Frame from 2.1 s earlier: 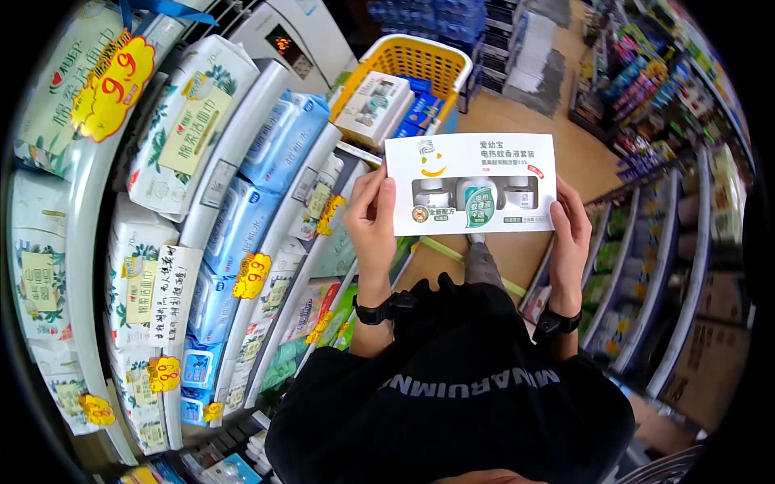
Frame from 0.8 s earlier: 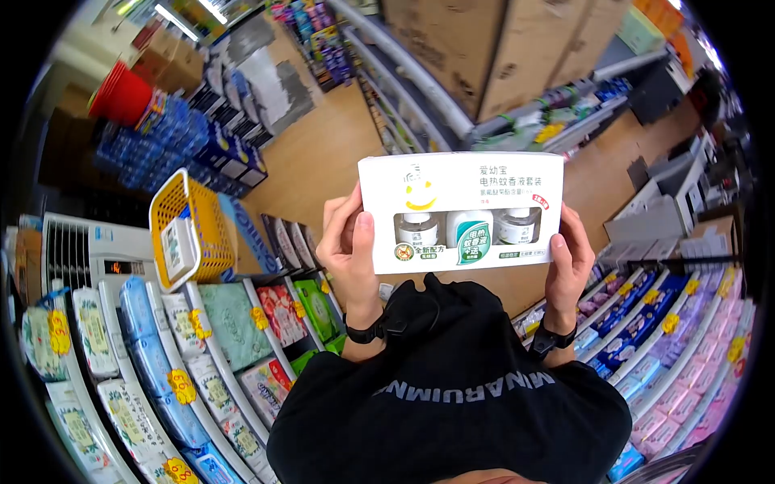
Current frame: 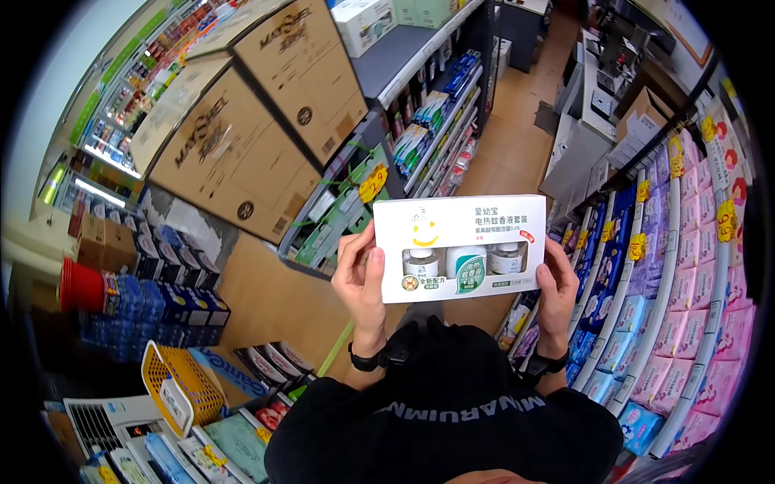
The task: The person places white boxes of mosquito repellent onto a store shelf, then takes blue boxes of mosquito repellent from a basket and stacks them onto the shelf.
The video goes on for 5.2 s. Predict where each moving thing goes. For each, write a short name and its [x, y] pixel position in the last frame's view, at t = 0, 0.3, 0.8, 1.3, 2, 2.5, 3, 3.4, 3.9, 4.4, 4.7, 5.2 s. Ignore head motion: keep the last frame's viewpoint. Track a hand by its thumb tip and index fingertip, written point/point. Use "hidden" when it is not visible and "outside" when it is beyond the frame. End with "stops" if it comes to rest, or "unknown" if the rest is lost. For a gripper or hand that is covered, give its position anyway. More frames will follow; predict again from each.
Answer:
white mosquito repellent box: [460, 247] [490, 199] [473, 107] [455, 75] [379, 45] [369, 47] [372, 43] [371, 39] [375, 34] stops
left hand: [378, 248]/[373, 225] [421, 175]/[414, 156] [409, 80]/[399, 68] [416, 59]/[395, 45] [384, 44]/[363, 43] [381, 40]/[364, 38] [380, 38]/[366, 39] [383, 36]/[369, 35] [383, 34]/[368, 37] [455, 41]/[449, 44] [465, 53]/[462, 58] [449, 81]/[446, 82]
right hand: [540, 265]/[541, 234] [560, 217]/[562, 193] [531, 102]/[529, 89] [502, 60]/[499, 47] [434, 13]/outside [418, 21]/[405, 4] [421, 20]/[408, 2] [420, 22]/outside [431, 21]/outside [510, 57]/[486, 36] [513, 66]/[488, 47] [498, 80]/[463, 63]

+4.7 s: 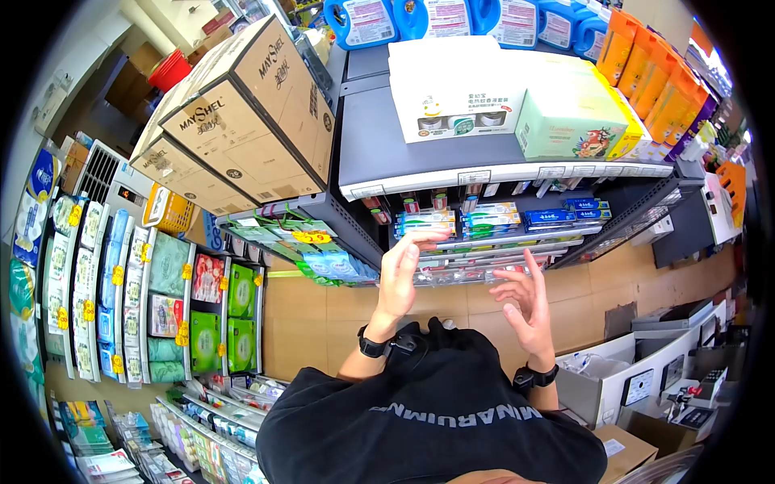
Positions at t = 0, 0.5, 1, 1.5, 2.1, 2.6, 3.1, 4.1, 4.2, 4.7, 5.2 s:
left hand: [410, 244]/[441, 237] [345, 255]/[370, 247] [214, 298]/[218, 284] [162, 342]/[165, 334] [157, 359]/[161, 353] [127, 307]/[132, 303] [128, 277]/[133, 272] [120, 247]/[125, 244] [121, 244]/[125, 241] [128, 222]/[131, 220] [143, 204]/[145, 208]
right hand: [505, 306]/[528, 249] [440, 301]/[441, 241] [278, 309]/[266, 266] [192, 334]/[182, 306] [169, 331]/[163, 315] [145, 280]/[141, 268] [153, 247]/[151, 238] [134, 235]/[133, 228] [135, 233]/[133, 226] [144, 205]/[143, 201] [157, 184]/[156, 182]

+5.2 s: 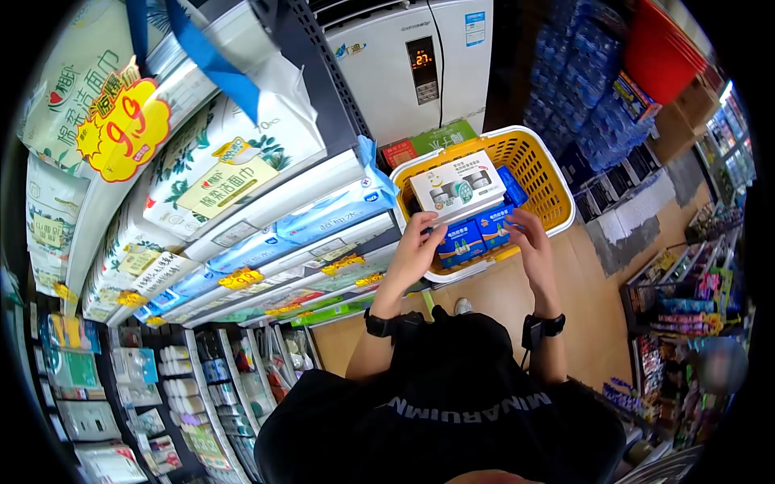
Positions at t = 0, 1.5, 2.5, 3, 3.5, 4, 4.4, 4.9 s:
white mosquito repellent box: [458, 188] [475, 186] [506, 321] [467, 425] outside outside outside outside
left hand: [444, 227]/[436, 215] [448, 194]/[432, 191] [458, 310]/[461, 280] [427, 399]/[440, 372] [426, 475]/[438, 457] outside outside outside
right hand: [512, 231]/[513, 212] [518, 199]/[516, 185] [523, 383]/[549, 365] [456, 474]/[491, 468] outside outside outside outside

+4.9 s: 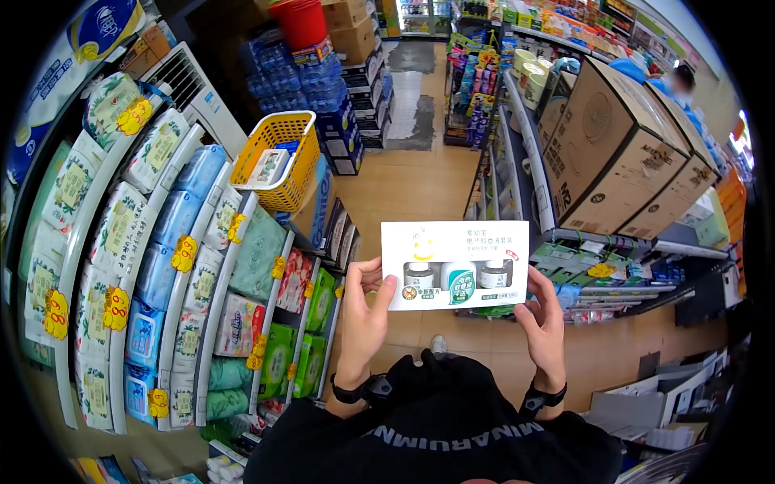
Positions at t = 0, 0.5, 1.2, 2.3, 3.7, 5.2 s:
white mosquito repellent box: [455, 265] [508, 304] [639, 314] [691, 265] [684, 227] [685, 220]
left hand: [392, 278]/[383, 265] [450, 310]/[444, 293] [630, 310]/[624, 294] [693, 253]/[690, 245] [686, 235]/[685, 230] [694, 190]/[677, 179]
right hand: [516, 308]/[527, 267] [555, 362]/[576, 325] [664, 357]/[675, 337] [708, 299]/[713, 286] [704, 259]/[708, 241] [715, 204]/[712, 193]

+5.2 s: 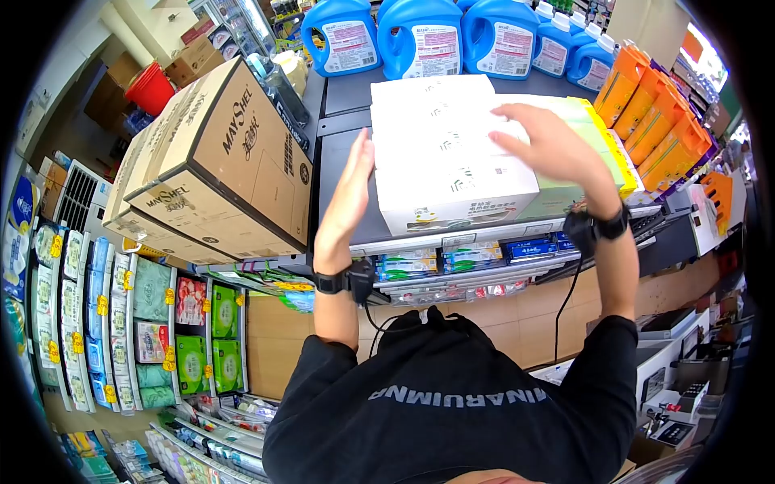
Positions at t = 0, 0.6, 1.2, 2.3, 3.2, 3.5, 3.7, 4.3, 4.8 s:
left hand: [367, 144]/[367, 133] [383, 101]/[383, 93] [366, 104]/[359, 101] [284, 407]/[278, 366] outside outside [143, 478]/[109, 455] [93, 348]/[93, 329] [104, 295]/[107, 281]
right hand: [496, 135]/[498, 112] [473, 94]/[476, 76] [482, 88]/[481, 57] [482, 366]/[460, 324] outside [194, 460]/[138, 437] [146, 422]/[96, 363] [133, 311]/[126, 282] [135, 276]/[137, 259]

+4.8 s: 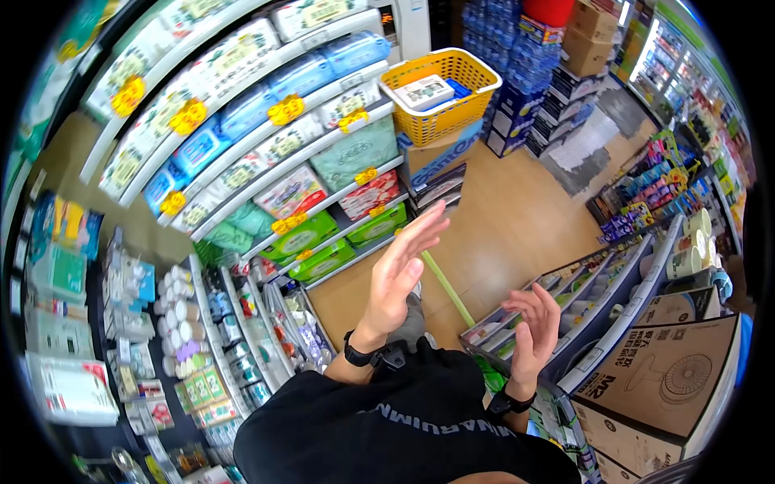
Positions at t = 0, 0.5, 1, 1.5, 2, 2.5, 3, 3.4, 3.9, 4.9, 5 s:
white mosquito repellent box: [425, 93] [425, 93] [425, 93] [425, 93] [425, 93] [424, 90] [423, 94] [432, 81] [461, 61] [485, 111] [492, 119]
right hand: [520, 323]/[535, 284] [508, 176]/[520, 155] [469, 92]/[473, 81] [479, 78]/[481, 70] [467, 66]/[462, 64] [448, 68]/[449, 76] [442, 74]/[443, 83] [461, 66]/[458, 69] [495, 58]/[493, 54] [505, 138]/[525, 130] [512, 150]/[534, 141]

